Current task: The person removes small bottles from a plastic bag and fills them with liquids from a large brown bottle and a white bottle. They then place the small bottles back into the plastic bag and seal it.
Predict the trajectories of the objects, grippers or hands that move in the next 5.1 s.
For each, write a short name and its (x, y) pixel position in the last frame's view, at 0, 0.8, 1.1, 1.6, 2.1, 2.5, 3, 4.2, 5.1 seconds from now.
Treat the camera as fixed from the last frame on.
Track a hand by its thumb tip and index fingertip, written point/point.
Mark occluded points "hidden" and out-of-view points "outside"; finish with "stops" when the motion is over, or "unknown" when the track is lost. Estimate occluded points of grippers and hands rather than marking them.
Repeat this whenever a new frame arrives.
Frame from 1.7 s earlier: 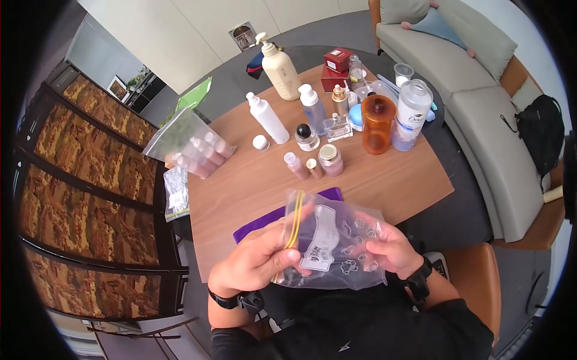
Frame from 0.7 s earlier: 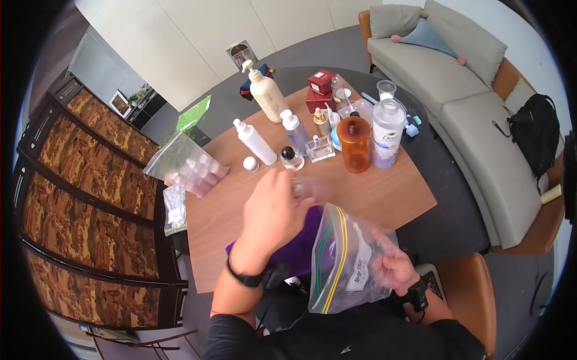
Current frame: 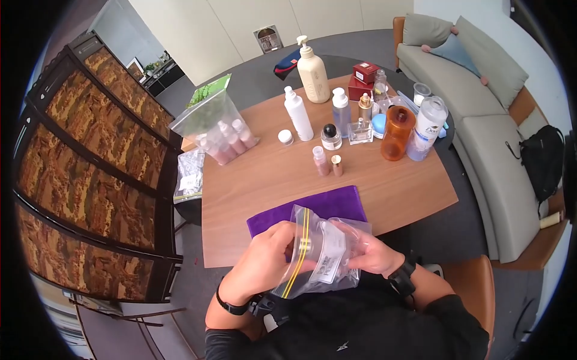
clear zip bag with yellow-green seal: (323, 254) (306, 252) (288, 265) (285, 270) (293, 268) (299, 265) (297, 273) (325, 234) (332, 235)
wide pink bottle with gold cap: (318, 247) (311, 243) (291, 271) (293, 267) (301, 256) (309, 251) hidden (347, 235) (345, 233)
small pink bottle with clear cap: (321, 161) (321, 161) (321, 161) (321, 161) (321, 161) (321, 161) (321, 161) (297, 208) (315, 234)
left hand: (313, 267)/(304, 237) (297, 261)/(290, 228) (278, 288)/(289, 252) (286, 277)/(291, 244) (286, 274)/(300, 238) (299, 265)/(293, 250) (296, 268)/(295, 255) (295, 223)/(284, 195) (311, 245)/(312, 223)
right hand: (341, 264)/(328, 224) (329, 266)/(320, 227) (346, 260)/(338, 195) (324, 297)/(290, 255) (314, 283)/(286, 258) (307, 276)/(285, 249) (328, 303)/(297, 277) (337, 254)/(332, 220) (333, 255)/(329, 218)

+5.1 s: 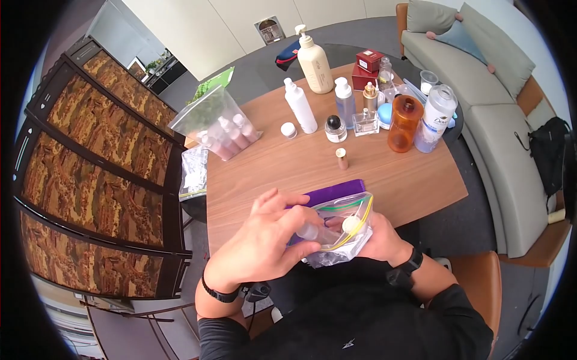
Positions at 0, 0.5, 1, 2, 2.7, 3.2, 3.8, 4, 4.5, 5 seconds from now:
clear zip bag with yellow-green seal: (337, 232) (337, 235) (336, 234) (356, 246) (363, 225) (357, 239) (340, 254) (338, 255) (330, 234) (305, 192)
wide pink bottle with gold cap: (351, 230) (351, 234) (359, 244) (374, 264) (381, 242) (366, 252) (365, 256) (362, 255) (353, 241) (327, 211)
small pink bottle with clear cap: (318, 234) (319, 237) hidden hidden hidden hidden hidden hidden (324, 238) (305, 213)
slim pink bottle with gold cap: (342, 158) (342, 158) (342, 158) (342, 158) (318, 190) (323, 234) (320, 258) (318, 261) hidden hidden
left hand: (314, 246)/(314, 223) (318, 248)/(322, 227) (316, 237)/(316, 217) (326, 158)/(325, 140) (310, 204)/(302, 177) (327, 249)/(326, 227) (317, 271)/(325, 248) (315, 274)/(325, 252) (303, 279)/(301, 239) (270, 213)/(250, 208)
right hand: (338, 253)/(334, 214) (343, 259)/(333, 220) (353, 252)/(325, 220) (393, 285)/(350, 255) (391, 267)/(353, 232) (378, 273)/(347, 241) (379, 277)/(346, 250) (375, 276)/(342, 248) (364, 265)/(327, 229) (339, 231)/(313, 199)

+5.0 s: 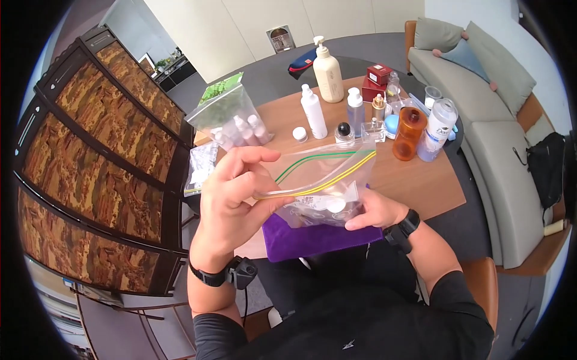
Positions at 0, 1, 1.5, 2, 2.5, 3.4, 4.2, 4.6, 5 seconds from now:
clear zip bag with yellow-green seal: (320, 187) (315, 195) (315, 196) (315, 197) (315, 196) (307, 202) (327, 206) (326, 206) (310, 204)
wide pink bottle with gold cap: (336, 209) hidden hidden hidden hidden (315, 214) (322, 215) (326, 215) (316, 215)
left hand: (289, 202)/(273, 194) (297, 224)/(292, 208) (290, 219)/(291, 210) (294, 225)/(287, 220) (293, 226)/(285, 221) (273, 206)/(261, 191) (330, 184)/(326, 175) (328, 185)/(325, 178) (300, 189)/(295, 183)
right hand: (347, 228)/(324, 197) (324, 224)/(316, 206) (328, 217)/(321, 187) (330, 217)/(323, 184) (330, 217)/(323, 182) (348, 180)/(345, 176) stops

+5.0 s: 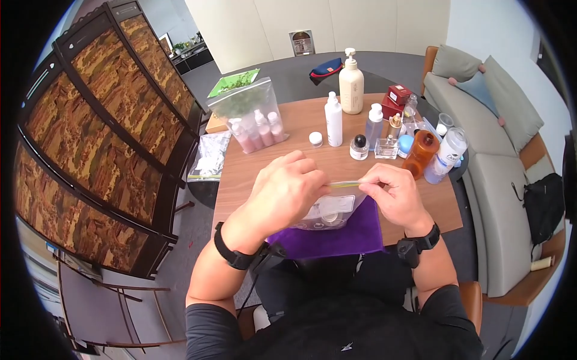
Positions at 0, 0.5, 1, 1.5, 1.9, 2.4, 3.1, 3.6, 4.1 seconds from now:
clear zip bag with yellow-green seal: (326, 206) (322, 202) (317, 200) (323, 198) (316, 189) (326, 191) (325, 184) (269, 128) (271, 136)
wide pink bottle with gold cap: (330, 218) (329, 214) (326, 213) (325, 210) (326, 202) (332, 205) (332, 200) (277, 145) (278, 149)
small pink bottle with clear cap: hidden (302, 220) (300, 219) (303, 217) (305, 216) (307, 215) (315, 204) (286, 174) (265, 152)
slim pink bottle with gold cap: hidden (290, 218) (289, 218) (291, 216) (292, 215) (294, 214) (302, 208) (252, 154) (255, 156)
left hand: (318, 190)/(316, 183) (287, 188)/(282, 183) (287, 212)/(272, 167) (298, 191)/(302, 190) (293, 191)/(296, 192) (300, 226)/(299, 211) (313, 216)/(307, 195) (259, 157)/(250, 144) (262, 165)/(257, 151)
right hand: (362, 187)/(362, 186) (366, 183)/(366, 183) (362, 178)/(360, 175) (327, 226)/(337, 187) (334, 214)/(339, 187) (333, 221)/(339, 178) (328, 212)/(332, 178) (273, 156)/(274, 142) (280, 140)/(282, 124)

